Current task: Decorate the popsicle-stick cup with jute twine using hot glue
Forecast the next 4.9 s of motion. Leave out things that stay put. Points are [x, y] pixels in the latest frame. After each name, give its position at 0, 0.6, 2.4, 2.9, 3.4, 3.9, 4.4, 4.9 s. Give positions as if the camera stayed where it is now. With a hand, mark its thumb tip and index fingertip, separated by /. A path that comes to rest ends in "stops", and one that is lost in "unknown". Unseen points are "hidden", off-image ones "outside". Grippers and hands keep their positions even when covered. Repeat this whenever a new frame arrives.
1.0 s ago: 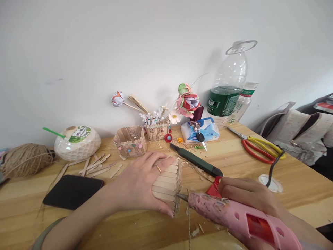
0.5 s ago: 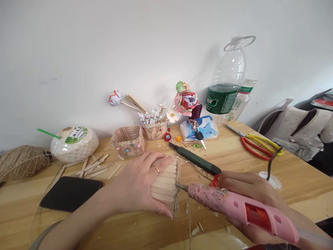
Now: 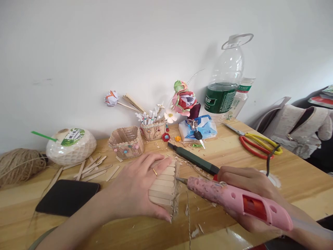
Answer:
pink hot glue gun: hidden [232, 192] [225, 164] [243, 154] [243, 159] stops
round popsicle-stick cup: [163, 188] [163, 189] [164, 191] [165, 188] [167, 181] [168, 179] [166, 183] [166, 180]
jute twine strand: [188, 212] [188, 212] [188, 212] [188, 212] [188, 212] [191, 189] [174, 169] [178, 167]
left hand: [171, 226]/[171, 158] [171, 224]/[170, 159] [169, 231]/[170, 162] [164, 220]/[172, 161] [167, 212]/[169, 158] [171, 206]/[171, 157] [178, 213]/[171, 158] [176, 210]/[171, 159]

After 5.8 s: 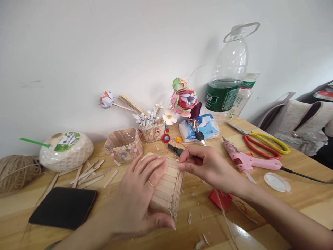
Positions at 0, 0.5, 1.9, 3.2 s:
round popsicle-stick cup: [166, 190] [167, 190] [159, 220] [160, 231]
jute twine strand: [180, 169] [179, 163] [179, 186] [178, 196]
left hand: [176, 231]/[170, 164] [176, 233]/[169, 164] outside/[169, 185] [152, 244]/[169, 199]
right hand: [174, 165]/[180, 169] [176, 161]/[184, 160] [176, 182]/[178, 184] [172, 188]/[182, 193]

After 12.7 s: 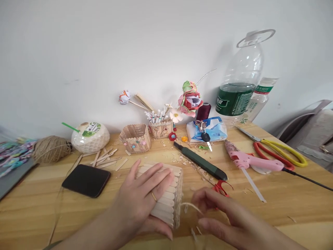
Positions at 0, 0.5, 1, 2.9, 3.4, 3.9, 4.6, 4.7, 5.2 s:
round popsicle-stick cup: [165, 198] [165, 201] [165, 201] hidden [169, 191] [160, 199] [155, 200] [157, 206] [156, 174]
jute twine strand: [193, 206] [183, 177] [179, 174] [183, 175] [184, 176] [178, 176] [139, 177] [142, 176] [150, 194]
left hand: [176, 231]/[172, 177] [176, 246]/[173, 178] [171, 245]/[172, 180] unknown
right hand: [197, 217]/[194, 212] [179, 171]/[189, 183] [173, 167]/[181, 174] [173, 174]/[182, 181] [178, 170]/[178, 184] [173, 177]/[171, 176] [145, 173]/[144, 176] [148, 172]/[146, 175] [164, 183]/[156, 190]

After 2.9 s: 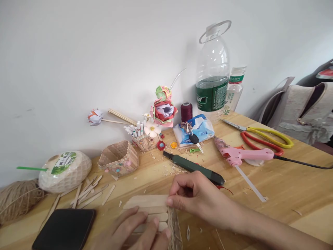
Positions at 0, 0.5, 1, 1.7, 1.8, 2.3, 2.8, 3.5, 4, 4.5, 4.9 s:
round popsicle-stick cup: hidden [155, 235] [150, 242] outside outside [141, 207] [137, 215] [148, 206] [151, 209] stops
jute twine strand: [169, 206] [170, 208] [159, 216] [98, 246] [104, 241] outside outside outside [165, 226] [164, 226] [163, 239]
right hand: [158, 206]/[173, 207] [163, 198]/[168, 213] [156, 213]/[155, 210] [117, 223]/[115, 231] [122, 220]/[119, 226] [142, 233]/[134, 244] outside outside [167, 212]/[169, 215] [172, 214]/[164, 215] [170, 224]/[162, 214]

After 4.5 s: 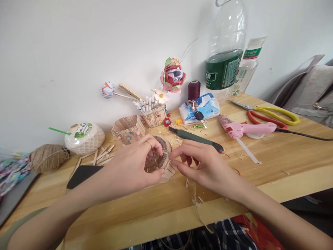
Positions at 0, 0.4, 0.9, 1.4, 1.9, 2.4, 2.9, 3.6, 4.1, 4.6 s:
jute twine strand: [171, 162] [171, 166] [168, 170] [180, 180] [166, 177] [167, 170] [168, 168] [166, 178] [169, 172] [167, 169]
left hand: [161, 166]/[159, 157] [153, 163]/[160, 159] [153, 165]/[159, 158] [161, 161]/[159, 159] [163, 168]/[159, 157] stops
right hand: [177, 161]/[171, 162] [176, 165]/[170, 157] [173, 168]/[169, 172] [183, 179]/[179, 176] [171, 179]/[166, 184] [171, 168]/[169, 172] [173, 165]/[172, 172] [173, 184]/[167, 194] [173, 172]/[171, 176] [171, 167]/[169, 174]

